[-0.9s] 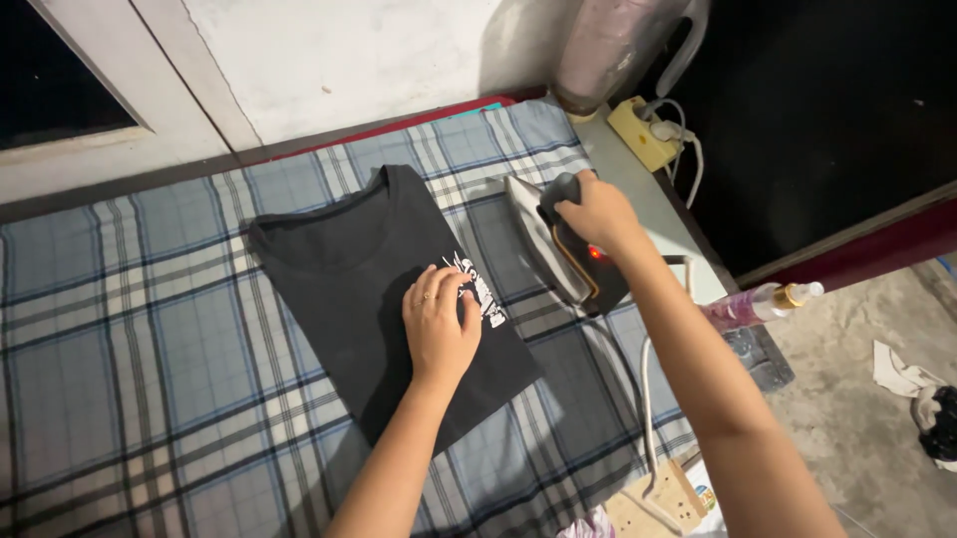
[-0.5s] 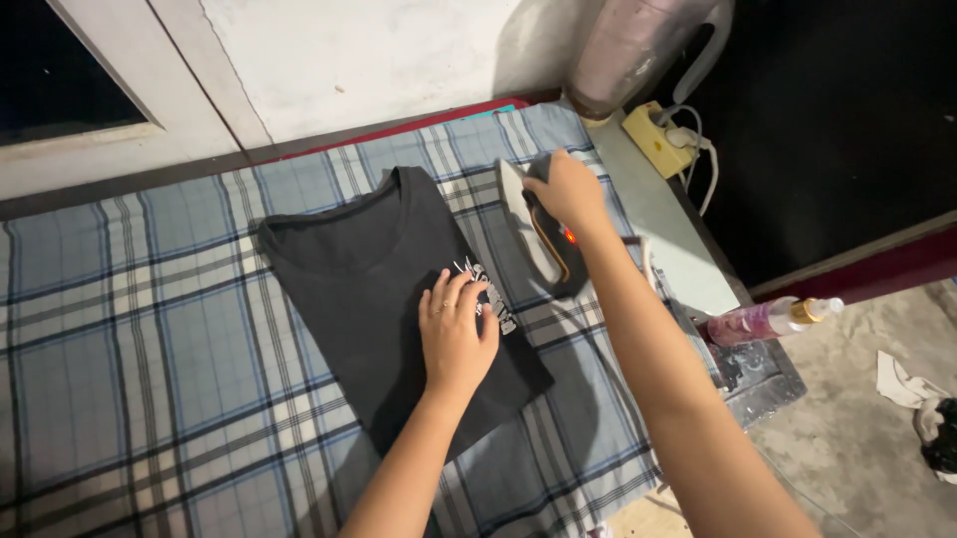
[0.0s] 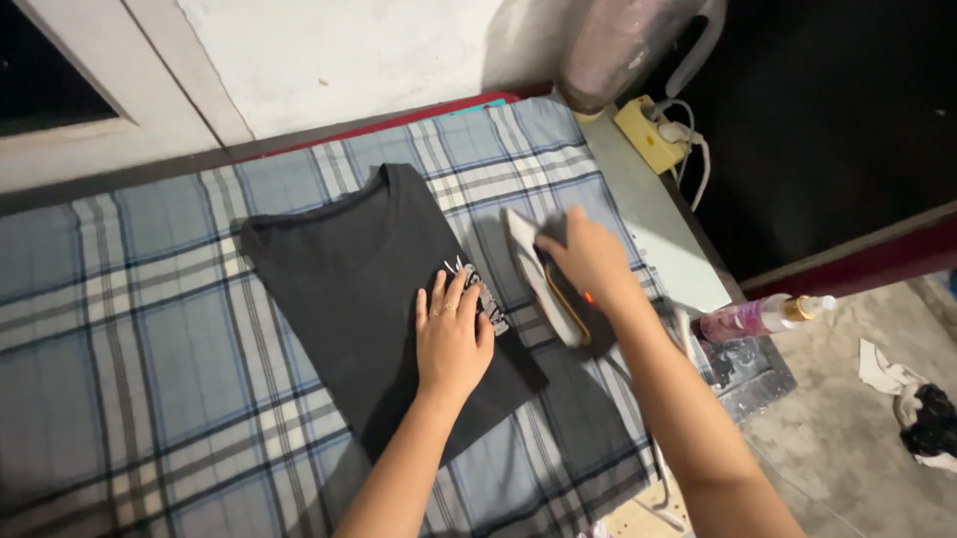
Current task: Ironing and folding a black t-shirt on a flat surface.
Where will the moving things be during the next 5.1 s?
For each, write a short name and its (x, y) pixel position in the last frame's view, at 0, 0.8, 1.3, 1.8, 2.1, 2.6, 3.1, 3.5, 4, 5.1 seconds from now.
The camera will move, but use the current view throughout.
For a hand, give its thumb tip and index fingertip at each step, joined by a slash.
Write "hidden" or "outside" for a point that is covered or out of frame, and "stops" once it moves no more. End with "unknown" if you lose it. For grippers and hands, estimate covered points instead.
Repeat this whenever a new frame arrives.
black t-shirt with white print: (386, 306) (386, 306) (386, 306) (386, 306) (386, 306) (386, 306) (394, 321) (392, 324) (289, 354) outside
dark grey electric iron: (556, 287) (575, 274) (586, 243) (708, 201) (707, 231) (696, 227) (696, 227) (696, 227) hidden hidden
left hand: (481, 317)/(475, 288) (479, 314)/(466, 277) (480, 313)/(458, 278) (582, 346)/(573, 302) (604, 339)/(595, 296) (420, 306)/(388, 277) (342, 337)/(302, 339) (337, 337)/(280, 320) (186, 360)/(56, 285) outside
right hand: (538, 242)/(572, 230) (563, 228)/(599, 217) (578, 195)/(614, 188) (748, 181)/(743, 196) (754, 243)/(750, 243) (464, 252)/(500, 208) (433, 266)/(459, 248) (420, 263)/(435, 241) (332, 266)/(300, 202) outside

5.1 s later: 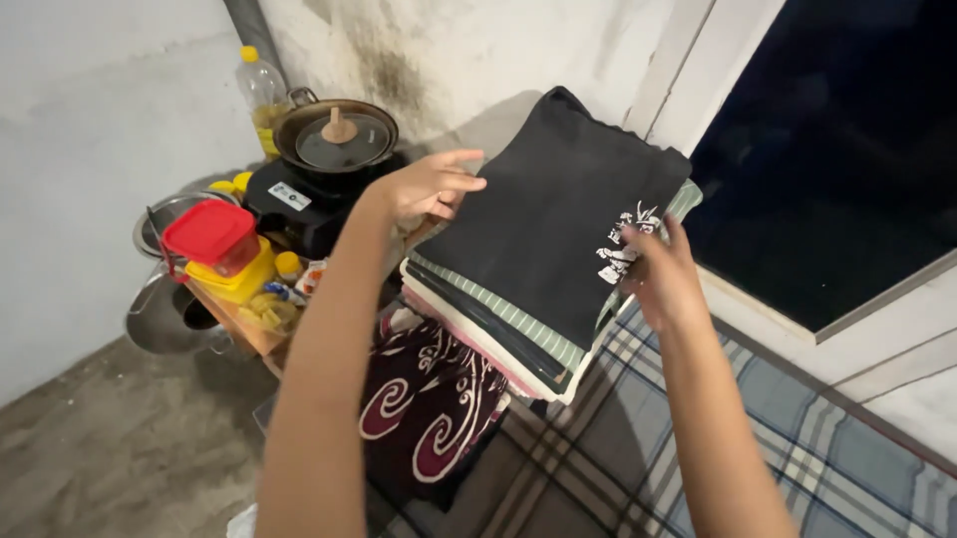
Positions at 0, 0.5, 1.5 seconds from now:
black t-shirt with white print: (550, 212) (561, 211) (596, 237)
left hand: (479, 177)/(482, 152) (468, 203)/(473, 145) (553, 164)/(557, 111)
right hand: (627, 233)/(651, 207) (600, 287)/(623, 263) (681, 226)/(708, 186)

